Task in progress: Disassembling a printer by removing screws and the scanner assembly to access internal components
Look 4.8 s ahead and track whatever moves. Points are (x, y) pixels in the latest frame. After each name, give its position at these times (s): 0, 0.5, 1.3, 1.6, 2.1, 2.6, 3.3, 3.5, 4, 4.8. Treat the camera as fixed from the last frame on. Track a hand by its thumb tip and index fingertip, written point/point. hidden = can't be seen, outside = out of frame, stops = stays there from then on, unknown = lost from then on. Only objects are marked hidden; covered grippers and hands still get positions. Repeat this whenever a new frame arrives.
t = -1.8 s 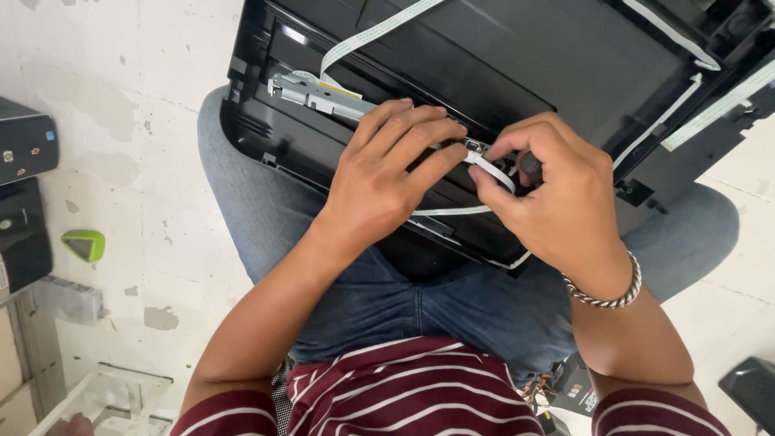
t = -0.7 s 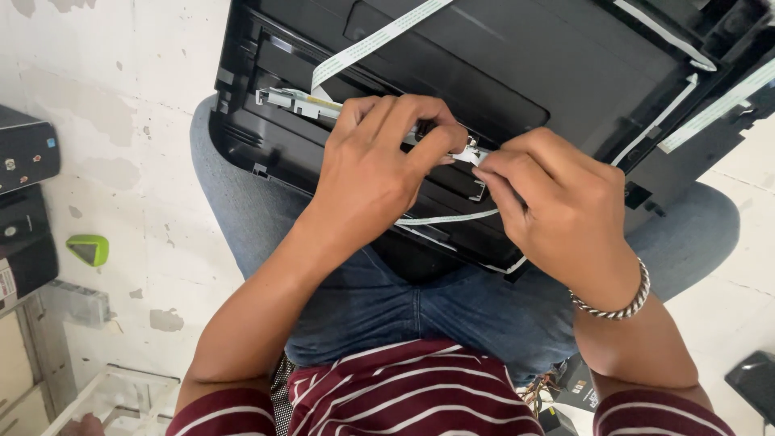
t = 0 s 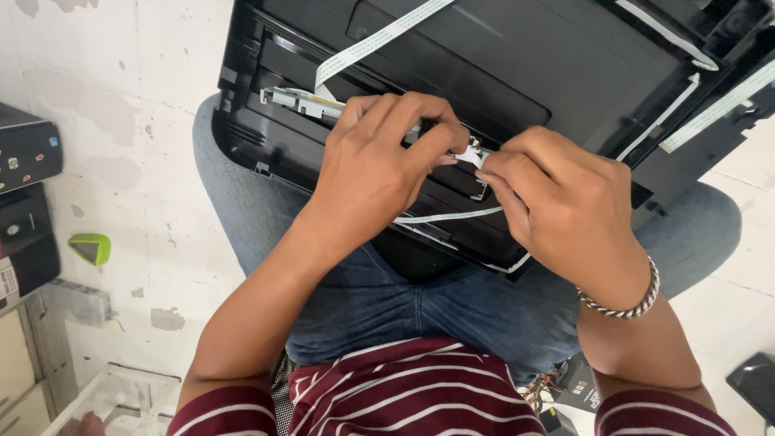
metal scanner carriage bracket: (384, 125) (376, 120) (374, 120) (371, 117) (370, 120) (371, 121) (372, 121) (373, 123) (371, 128) (365, 132)
short white ribbon cable: (484, 212) (479, 212) (475, 192) (472, 189) (501, 190) (476, 215) (495, 199) stops
small black screwdriver: hidden (527, 165) hidden hidden (514, 177) (526, 172) (604, 140) (626, 132) (572, 158) (496, 197)
left hand: (448, 131)/(451, 144) (446, 131)/(445, 133) (444, 137)/(442, 132) (443, 135)/(439, 129) (433, 120)/(439, 136) (432, 127)/(437, 143) (444, 149)/(429, 103) (450, 143)/(431, 107) (449, 152)/(431, 119) (446, 154)/(436, 129)
right hand: (486, 155)/(493, 168) (481, 138)/(475, 153) (495, 134)/(473, 159) (463, 150)/(479, 157) (450, 155)/(477, 134) (470, 157)/(486, 136) (582, 144)/(577, 113) (614, 143)/(633, 79) (597, 163)/(654, 123) (501, 217)/(524, 188)

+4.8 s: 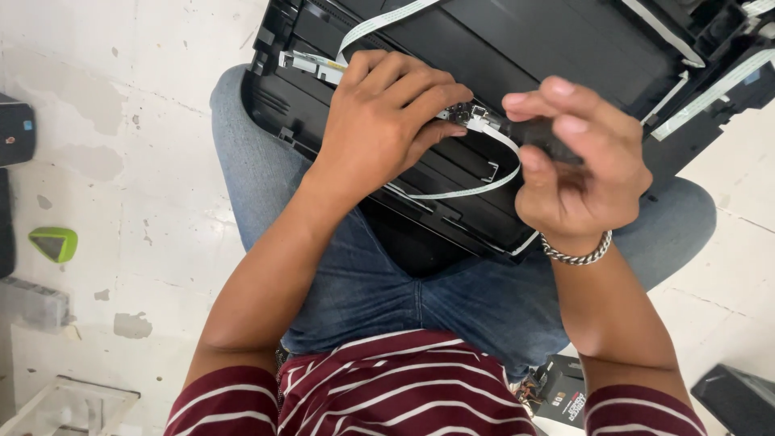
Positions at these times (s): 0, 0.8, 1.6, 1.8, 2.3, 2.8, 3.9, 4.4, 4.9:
small black screwdriver: (539, 133) (553, 165) (542, 166) (532, 161) (512, 140) (525, 132) (525, 135) (543, 126) (522, 154)
right hand: (541, 155)/(569, 121) (509, 124)/(540, 121) (528, 156)/(530, 136) (569, 155)/(556, 137) (574, 114)/(545, 123) (523, 143)/(544, 114) (566, 138)/(544, 131) (605, 112)/(574, 104) (601, 143)/(517, 145)

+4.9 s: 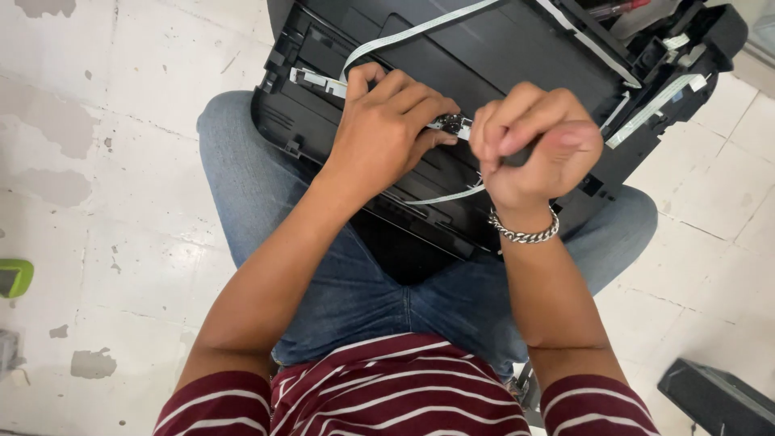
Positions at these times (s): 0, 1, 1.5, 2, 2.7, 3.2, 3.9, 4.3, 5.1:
small black screwdriver: (515, 151) (537, 130) (533, 130) (492, 128) (512, 108) (527, 92) (512, 117) (608, 124) (643, 105)
left hand: (460, 132)/(452, 107) (459, 131)/(452, 107) (457, 131)/(451, 106) (456, 131)/(450, 106) (456, 122)/(448, 103) (457, 125)/(449, 103) (458, 127)/(451, 102) (459, 133)/(453, 107) (470, 159)/(484, 133)
right hand: (579, 137)/(507, 146) (610, 111)/(569, 128) (599, 109)/(561, 127) (530, 111)/(505, 122) (541, 98)/(515, 134) (567, 64)/(555, 77) (556, 114)/(512, 110) (740, 119)/(688, 107) (639, 104)/(660, 95)

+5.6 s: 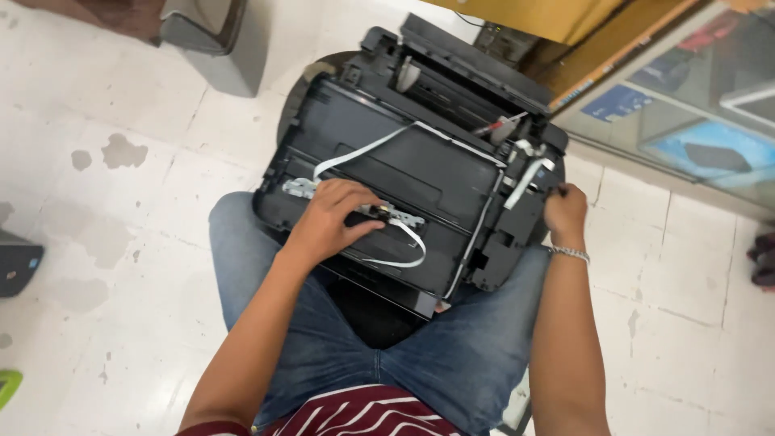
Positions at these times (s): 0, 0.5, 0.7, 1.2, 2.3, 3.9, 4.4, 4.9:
black printer: (412, 176) (421, 173) (420, 162) (423, 161) (389, 147) (274, 257) (255, 283) (227, 282)
large black-handled screwdriver: hidden hidden hidden hidden hidden (514, 129) (514, 129) (498, 117)
left hand: (382, 221)/(379, 203) (239, 98)/(240, 93) (307, 124)/(300, 110) (322, 130)/(307, 103) (316, 103)/(328, 115) unknown
right hand: (557, 186)/(554, 186) (544, 177)/(536, 179) (526, 158)/(518, 161) (538, 177)/(527, 181) (577, 194)/(557, 199) (400, 234)/(390, 190) (386, 233)/(378, 197) (504, 139)/(518, 134)

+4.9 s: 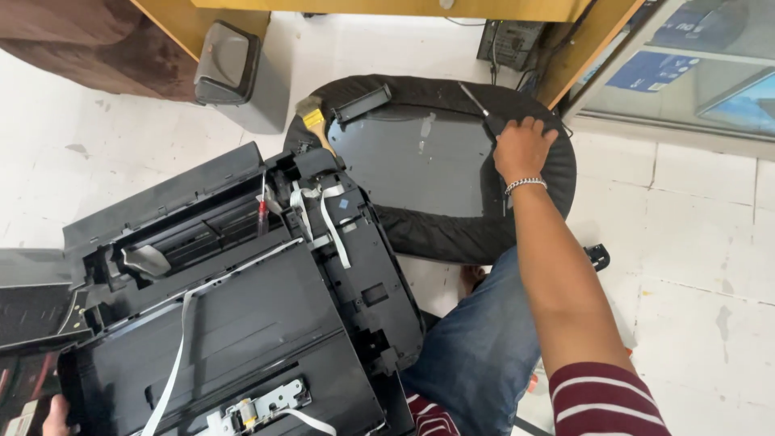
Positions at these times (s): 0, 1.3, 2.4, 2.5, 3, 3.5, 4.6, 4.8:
black printer: (236, 309) (335, 216) (448, 164) (448, 163) (451, 156) (432, 159) stops
metal scanner carriage bracket: (240, 414) (240, 414) (240, 414) (240, 414) (240, 414) (240, 414) (407, 202) (407, 202)
large black-handled screwdriver: (489, 117) (502, 171) (621, 181) (617, 179) (656, 206) (546, 199) (489, 253) (468, 274)
left hand: (11, 404)/(22, 413) (181, 235)/(209, 236) (337, 105)/(337, 123) (340, 107)/(339, 126) (308, 174)/(312, 161) (366, 209)/(353, 190) (421, 222)/(423, 182) (421, 219)/(421, 179)
right hand: (499, 139)/(514, 130) (479, 194)/(479, 197) (583, 178)/(579, 195) (581, 177)/(581, 194) (652, 213)/(620, 234) (550, 233)/(562, 226) (509, 284)/(500, 258) (481, 305)/(484, 285)

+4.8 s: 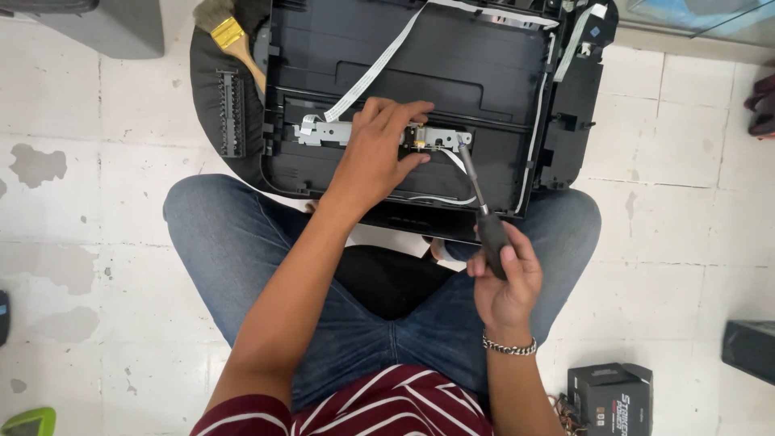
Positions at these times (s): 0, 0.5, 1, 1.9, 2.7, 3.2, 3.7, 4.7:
large black-handled screwdriver: (486, 216) (478, 224) (472, 222) stops
left hand: (426, 160)/(431, 109) (424, 162)/(428, 112) (416, 157)/(423, 125) (419, 156)/(423, 98) (427, 146)/(430, 114) stops
right hand: (506, 247)/(504, 224) (486, 267)/(490, 238) (478, 262)/(486, 233) stops

